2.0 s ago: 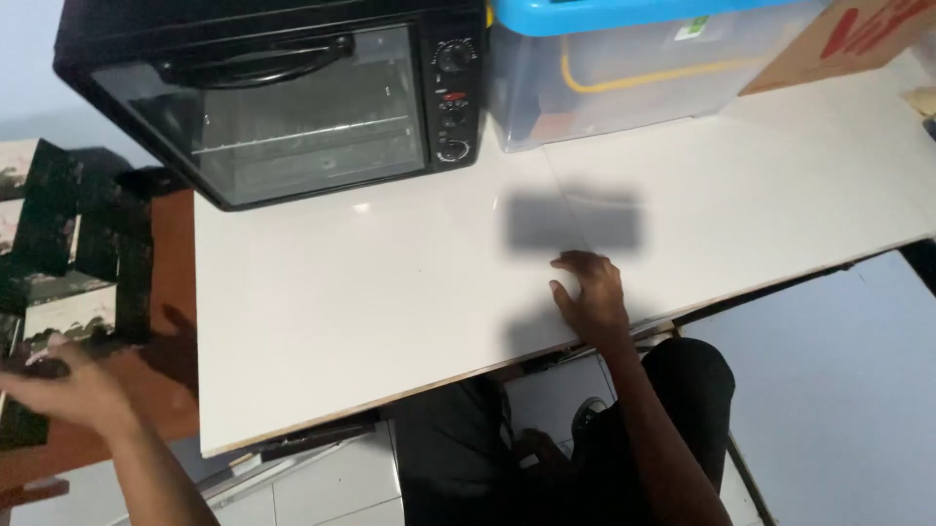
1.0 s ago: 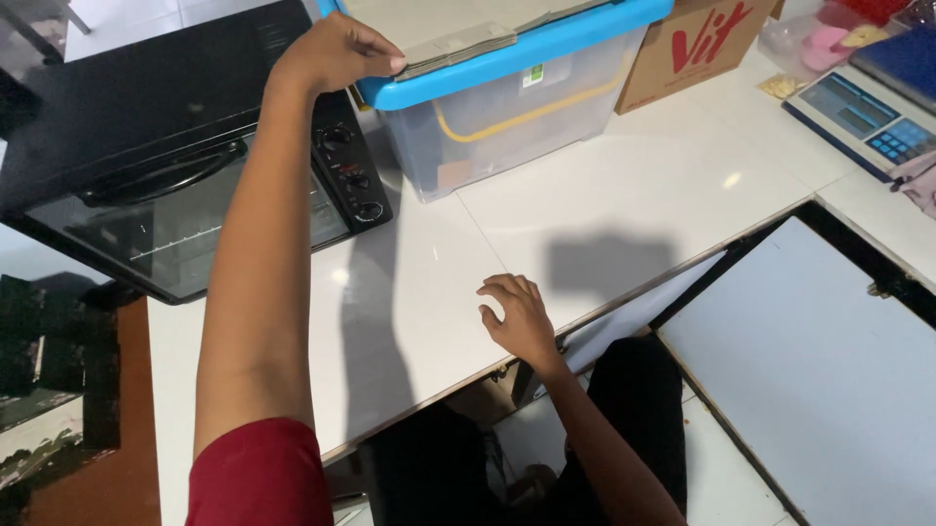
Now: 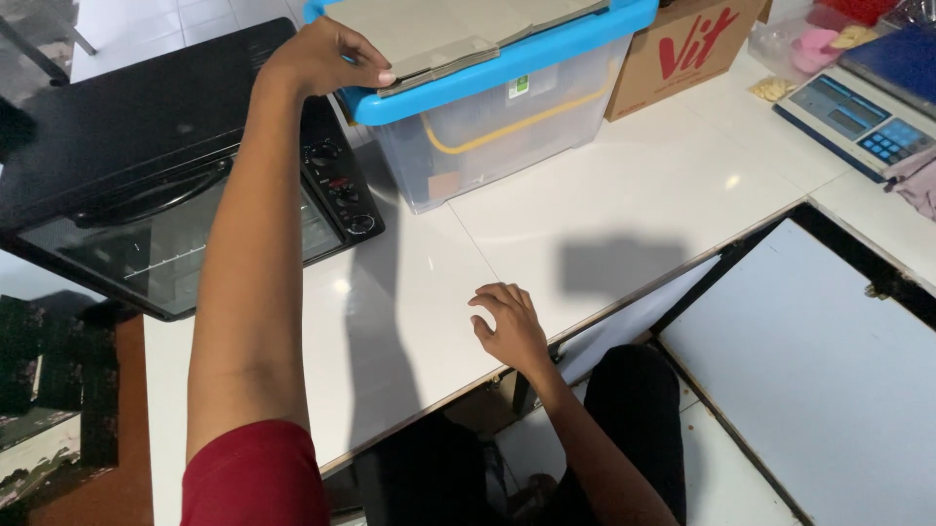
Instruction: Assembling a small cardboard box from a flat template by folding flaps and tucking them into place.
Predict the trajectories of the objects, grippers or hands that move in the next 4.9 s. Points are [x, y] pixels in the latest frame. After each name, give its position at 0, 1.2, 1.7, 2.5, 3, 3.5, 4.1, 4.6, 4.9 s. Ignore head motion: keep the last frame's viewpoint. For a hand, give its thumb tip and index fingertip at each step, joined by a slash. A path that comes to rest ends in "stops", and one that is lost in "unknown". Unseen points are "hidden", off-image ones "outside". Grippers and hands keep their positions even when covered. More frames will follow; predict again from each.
green and beige cardboard box template: [453, 23] hidden hidden [497, 5] [492, 13] [484, 20] [479, 16] [487, 94] [492, 146]

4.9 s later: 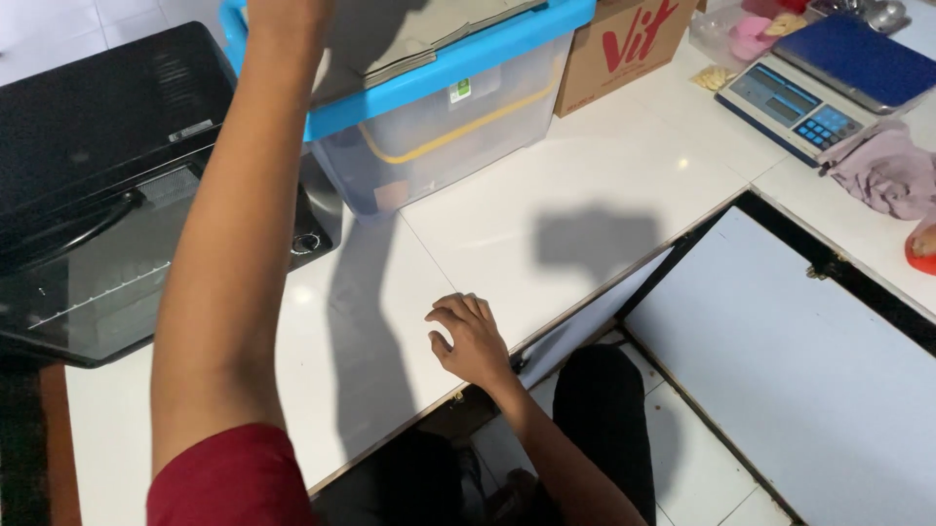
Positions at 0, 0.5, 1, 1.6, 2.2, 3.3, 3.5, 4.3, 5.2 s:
green and beige cardboard box template: [422, 156] [437, 254] [439, 357] [410, 348] [347, 381] [365, 356] [353, 363] [363, 349] [365, 353]
right hand: [434, 336]/[429, 321] [484, 316]/[488, 307] [501, 329]/[513, 300] outside outside [454, 454]/[419, 399] [454, 420]/[429, 378] [399, 477]/[386, 421] [402, 469]/[390, 417]

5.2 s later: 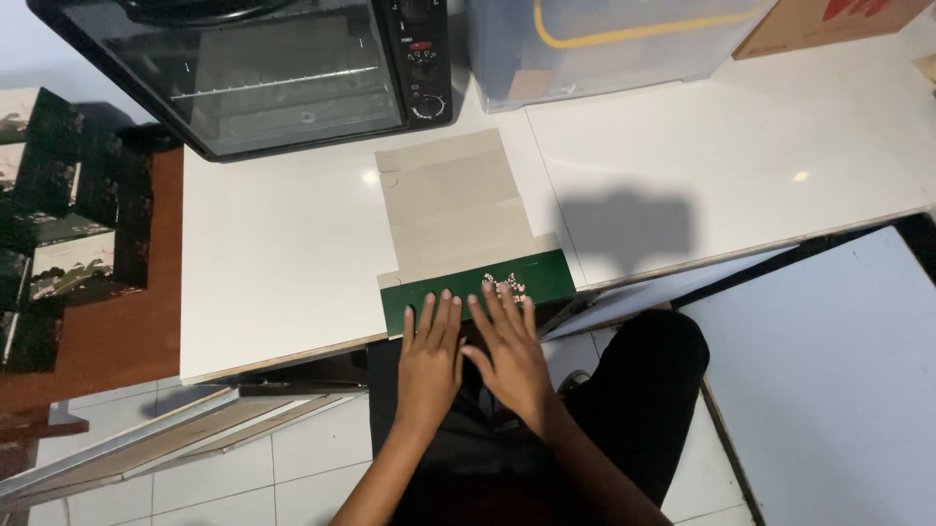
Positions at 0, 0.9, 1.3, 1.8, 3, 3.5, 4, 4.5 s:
green and beige cardboard box template: [465, 231] [464, 232] [489, 244] [491, 231] [488, 228] [488, 230] [477, 246] [473, 231]
left hand: [463, 339]/[461, 299] [435, 330]/[433, 284] [426, 312]/[429, 297] [444, 278]/[417, 235] [532, 263]/[526, 227] [454, 283]/[430, 237] [399, 224]/[400, 204] [431, 187]/[399, 151]
right hand: [463, 349]/[469, 298] [523, 325]/[525, 280] [577, 294]/[581, 288] [556, 269]/[573, 220] [537, 253]/[538, 217] [488, 284]/[501, 222] [525, 293]/[521, 283] [542, 285]/[545, 282]

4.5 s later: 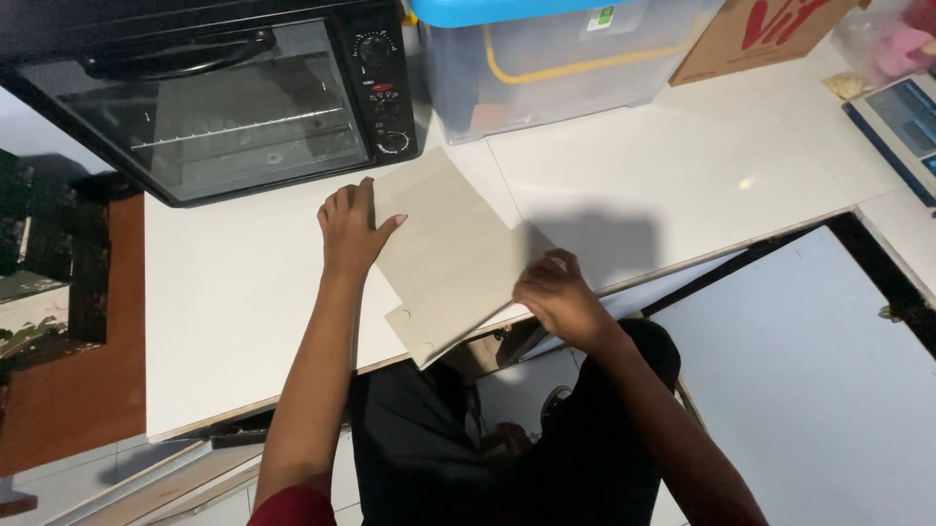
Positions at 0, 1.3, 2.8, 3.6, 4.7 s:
green and beige cardboard box template: [446, 256] [489, 290] [484, 292] [470, 268] [474, 273]
left hand: [402, 216]/[368, 183] [415, 218]/[419, 210] [427, 209]/[408, 194] [363, 161]/[415, 165] [462, 252]/[437, 186]
right hand: [517, 303]/[519, 299] [446, 212]/[454, 179] [463, 194]/[466, 191] [487, 207]/[491, 212] [469, 212]/[479, 177]

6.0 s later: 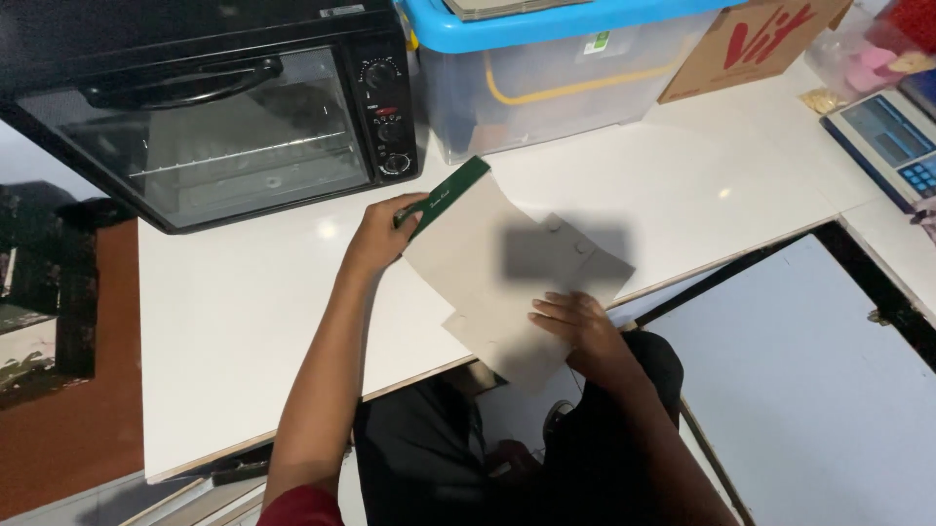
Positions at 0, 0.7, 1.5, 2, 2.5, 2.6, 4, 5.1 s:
green and beige cardboard box template: [505, 270] [563, 259] [583, 243] [584, 236] [586, 239] [585, 245] [578, 273] [560, 234]
left hand: [415, 213]/[430, 195] [452, 252]/[446, 245] [496, 277]/[501, 251] [495, 279]/[503, 251] [516, 287]/[508, 250] [510, 290]/[507, 250] [511, 287]/[514, 257] [506, 266]/[516, 248]
right hand: [553, 337]/[529, 319] [557, 310]/[556, 257] [483, 287]/[490, 257] [491, 318]/[491, 294] [523, 325]/[516, 276] [528, 324]/[520, 275] [519, 349]/[507, 319] [485, 317]/[500, 280]

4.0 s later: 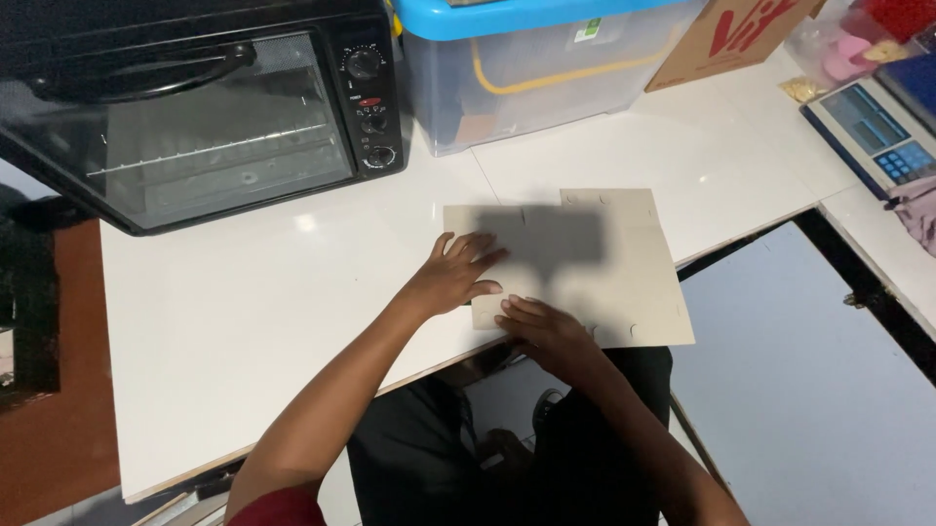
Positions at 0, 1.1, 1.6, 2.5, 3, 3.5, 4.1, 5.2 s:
green and beige cardboard box template: [570, 270] [552, 230] [563, 229] [544, 262] [535, 255] [521, 257] [493, 275] [470, 271]
left hand: [504, 287]/[505, 255] [498, 265]/[507, 246] [496, 274]/[507, 244] [513, 362]/[513, 308] [538, 355]/[526, 304] [528, 351]/[514, 302] [478, 323]/[466, 294] [469, 314]/[490, 272]
right hand: [512, 349]/[500, 319] [478, 318]/[492, 279] [477, 336]/[489, 284] [549, 331]/[541, 306] [527, 292]/[523, 288] [512, 335]/[525, 293] [510, 365]/[487, 324] [509, 302]/[495, 294]

